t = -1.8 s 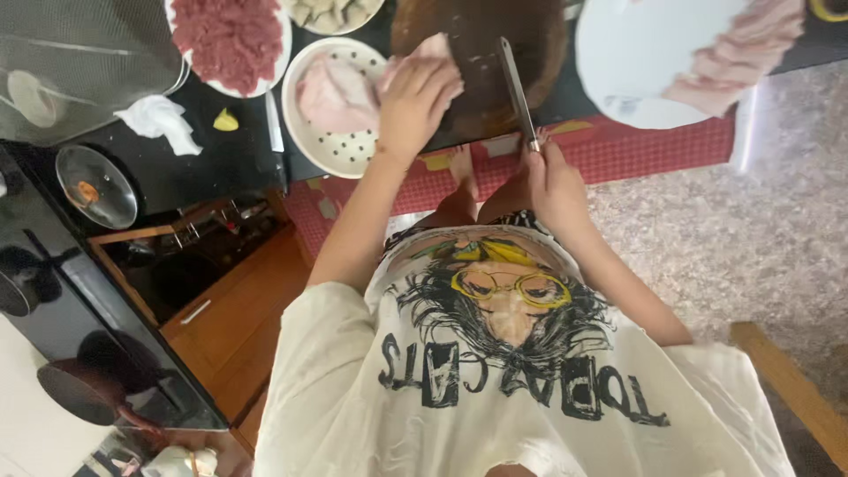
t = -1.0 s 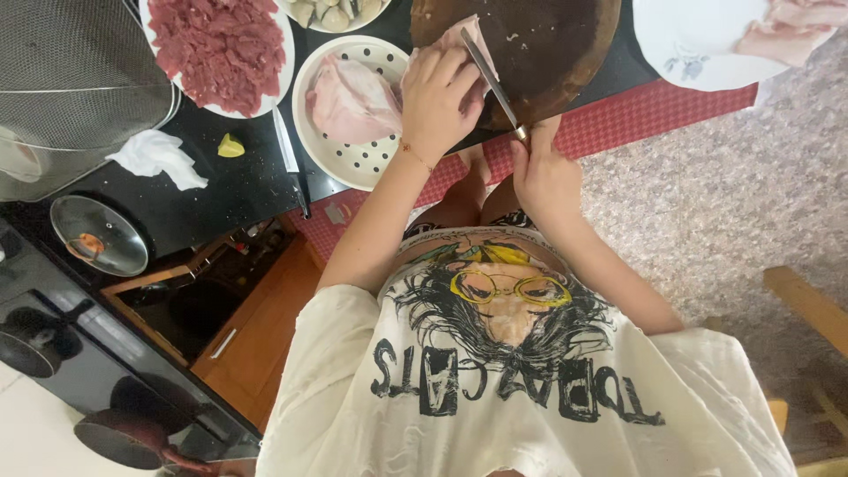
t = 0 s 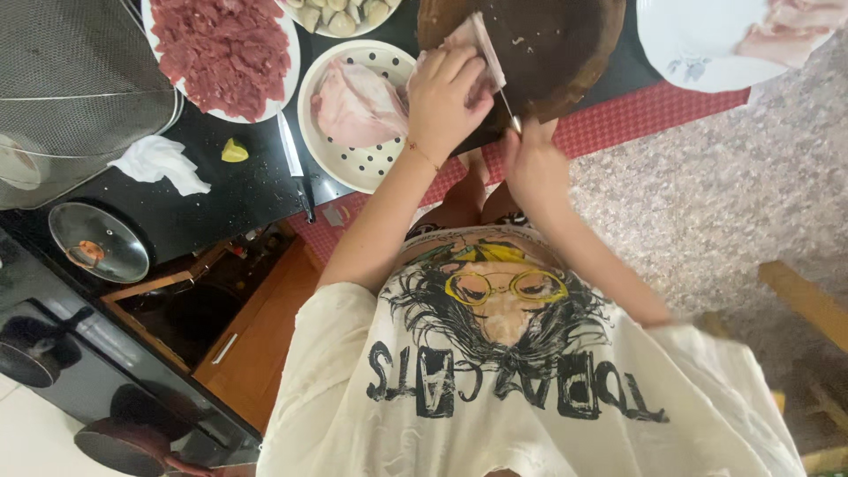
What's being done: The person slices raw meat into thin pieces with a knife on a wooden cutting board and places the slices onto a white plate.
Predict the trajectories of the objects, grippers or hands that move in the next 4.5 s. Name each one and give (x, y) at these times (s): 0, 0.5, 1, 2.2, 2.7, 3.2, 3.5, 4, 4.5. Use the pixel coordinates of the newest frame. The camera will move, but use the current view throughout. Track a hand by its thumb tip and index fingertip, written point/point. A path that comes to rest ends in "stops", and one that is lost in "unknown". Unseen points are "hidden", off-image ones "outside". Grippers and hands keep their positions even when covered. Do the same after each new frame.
kitchen knife with wooden handle: (501, 90) (490, 55) (500, 84) (500, 93) (479, 62) (489, 80) (487, 73) (550, 131) (666, 96)
chunk of raw pork belly: (461, 53) (460, 56) (463, 57) (466, 73) (466, 79) (467, 80) (465, 82) (477, 71) (448, 88)
thin pork slice: hidden hidden hidden (498, 53) (498, 53) (498, 53) (498, 53) (489, 35) (544, 51)
left hand: (483, 90)/(479, 70) (481, 85)/(480, 75) (483, 79)/(482, 72) (479, 90)/(470, 86) (474, 92)/(468, 87) (476, 87)/(470, 85) (474, 86)/(467, 86) (509, 41)/(479, 19) (562, 31)/(526, 42)
right hand: (512, 133)/(520, 130) (496, 98)/(510, 107) (507, 130)/(519, 139) (509, 136)/(529, 148) (485, 97)/(506, 110) (497, 123)/(513, 135) (496, 115)/(518, 129) (560, 170)/(570, 190) (631, 154)/(627, 189)

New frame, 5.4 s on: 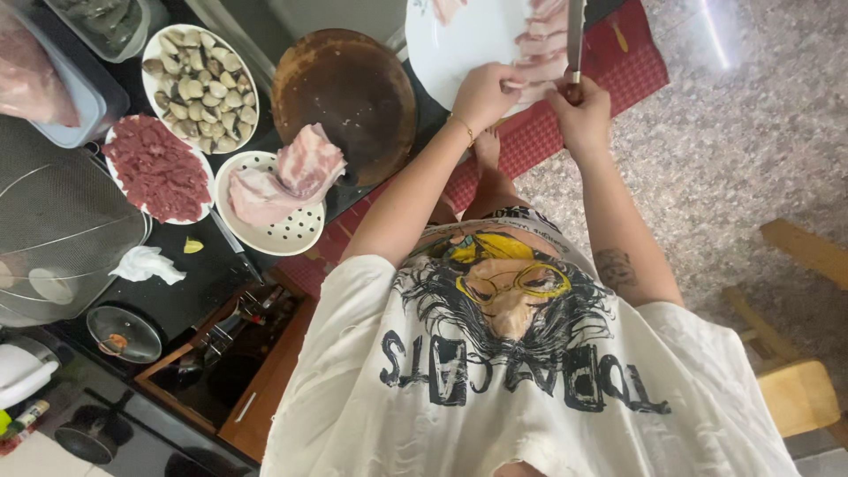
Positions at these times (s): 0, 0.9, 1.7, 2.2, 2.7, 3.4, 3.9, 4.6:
kitchen knife with wooden handle: (575, 37) (576, 27) (597, 11) (359, 154) (356, 164) (355, 177) stops
left hand: (518, 88)/(527, 82) (508, 77)/(519, 66) (470, 89)/(460, 57) (337, 172)/(332, 176) (328, 165)/(325, 161) (327, 164)/(317, 156) (322, 168)/(319, 164) (320, 167)/(316, 158)
right hand: (548, 90)/(558, 95) (550, 85)/(561, 83) (584, 87)/(582, 80) (386, 186)/(398, 184) (376, 203)/(388, 199) (367, 209)/(381, 207) (380, 211)/(390, 204) (373, 208)/(387, 209)

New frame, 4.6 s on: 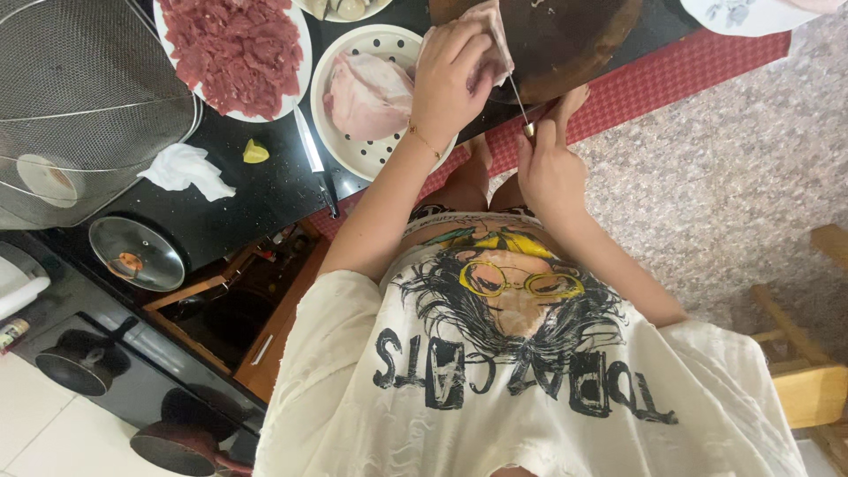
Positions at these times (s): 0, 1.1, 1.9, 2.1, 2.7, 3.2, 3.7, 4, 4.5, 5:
kitchen knife with wooden handle: (514, 87) (501, 44) (497, 57) (499, 63) (506, 74) (496, 42) (500, 62) (485, 35) (505, 79) (540, 125)
left hand: (486, 65)/(489, 48) (486, 65)/(486, 45) (485, 57)/(486, 47) (482, 59)/(485, 49) (484, 58)/(480, 50) (486, 61)/(477, 57) (482, 56)/(475, 53) (482, 55)/(470, 58) (479, 53)/(473, 54) (491, 49)/(484, 30)
right hand: (520, 138)/(538, 142) (504, 94)/(519, 101) (498, 109)/(514, 109) (502, 116)/(521, 120) (508, 123)/(528, 129) (498, 93)/(516, 100) (500, 109)/(522, 118) (489, 92)/(514, 97) (510, 128)/(536, 136) (550, 171)/(569, 143)

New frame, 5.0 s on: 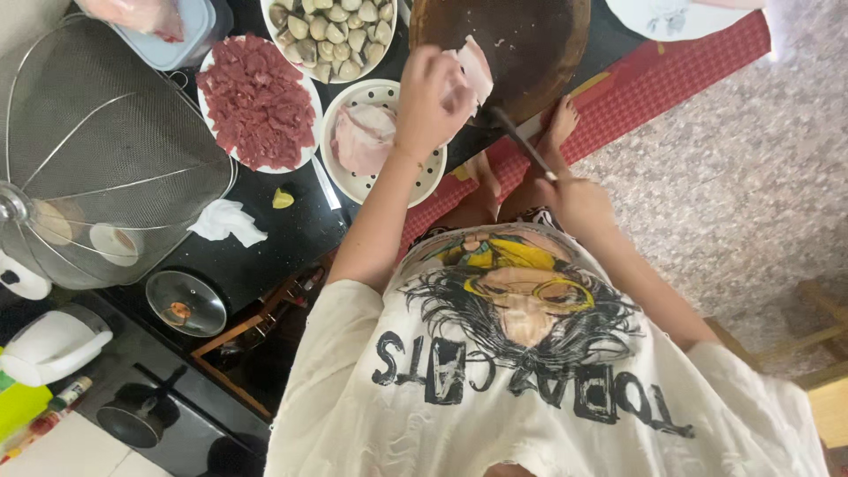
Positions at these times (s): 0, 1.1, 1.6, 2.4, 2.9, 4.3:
kitchen knife with wooden handle: (523, 144) outside outside outside outside (574, 23)
chunk of raw pork belly: (450, 93) (451, 98) (451, 98) (451, 98) (451, 98) (425, 103)
large white plate with pork slices: (681, 12) (681, 12) (681, 12) outside outside (677, 20)
thin pork slice: (476, 69) (659, 34) outside (715, 3) stops
left hand: (464, 87)/(456, 73) (662, 38)/(676, 20) outside outside outside (473, 97)/(478, 85)
right hand: (539, 182)/(554, 157) (667, 64)/(677, 52) outside outside outside (611, 73)/(611, 96)

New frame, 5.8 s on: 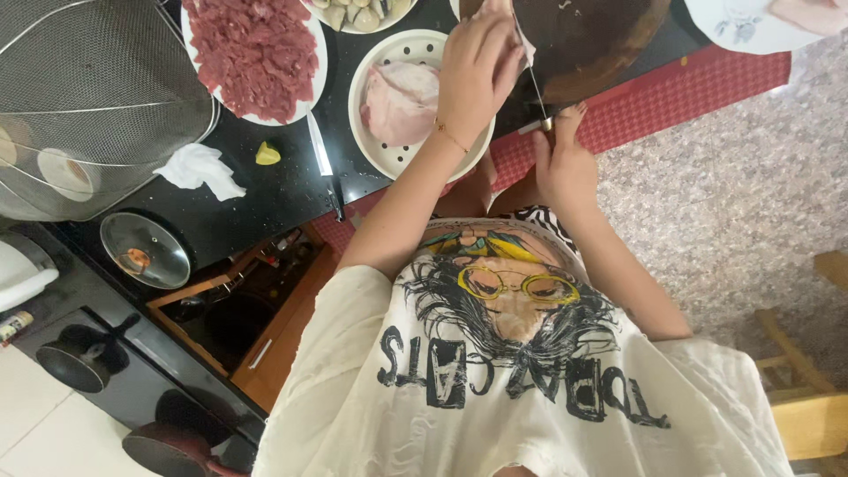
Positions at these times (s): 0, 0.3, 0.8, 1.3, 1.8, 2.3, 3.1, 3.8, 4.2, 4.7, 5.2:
kitchen knife with wooden handle: (534, 82) (552, 67) outside (527, 57) (534, 76) (525, 65) (535, 69) (529, 58) (521, 42) (528, 64) (527, 75)
left hand: (517, 43)/(514, 28) (522, 44)/(519, 47) (510, 48)/(513, 50) (512, 43)/(506, 34) (509, 43)/(506, 48) (499, 49)/(501, 20) (509, 52)/(514, 39) stops
right hand: (538, 137)/(564, 107) (565, 122)/(567, 118) (840, 41)/outside (547, 110)/(563, 104) (548, 117)/(567, 121) (535, 128)/(560, 119) (549, 115)/(568, 114) (539, 103)/(554, 105) (528, 87)/(543, 95) (537, 114)/(550, 122) (532, 120)/(544, 126)

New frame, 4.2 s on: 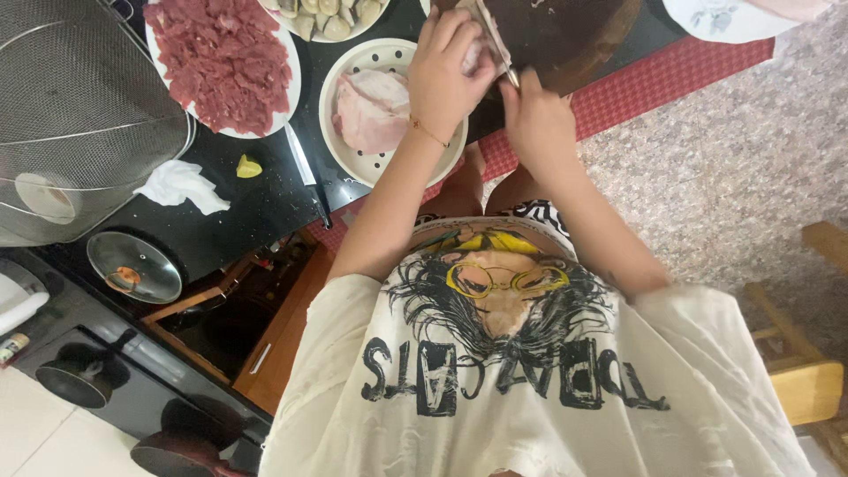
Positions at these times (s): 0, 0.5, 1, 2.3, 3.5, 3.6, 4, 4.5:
kitchen knife with wooden handle: (494, 40) (503, 63) (503, 73) (485, 47) (493, 93) (486, 79) (483, 80) (573, 65)
chunk of raw pork belly: (474, 45) (473, 47) (468, 49) (463, 67) (454, 69) (454, 72) (449, 74) (443, 80)
left hand: (480, 50)/(479, 34) (478, 53)/(480, 39) (479, 52)/(479, 40) (458, 61)/(467, 46) (445, 63)/(454, 47) (448, 67)/(457, 52) (445, 69)/(450, 53) (440, 27)/(432, 34)
right hand: (504, 86)/(520, 93) (515, 113)/(529, 120) (510, 119)/(523, 124) (487, 85)/(508, 103) (502, 136)/(525, 149) (491, 113)/(510, 123) (484, 110)/(508, 118) (578, 113)/(594, 133)

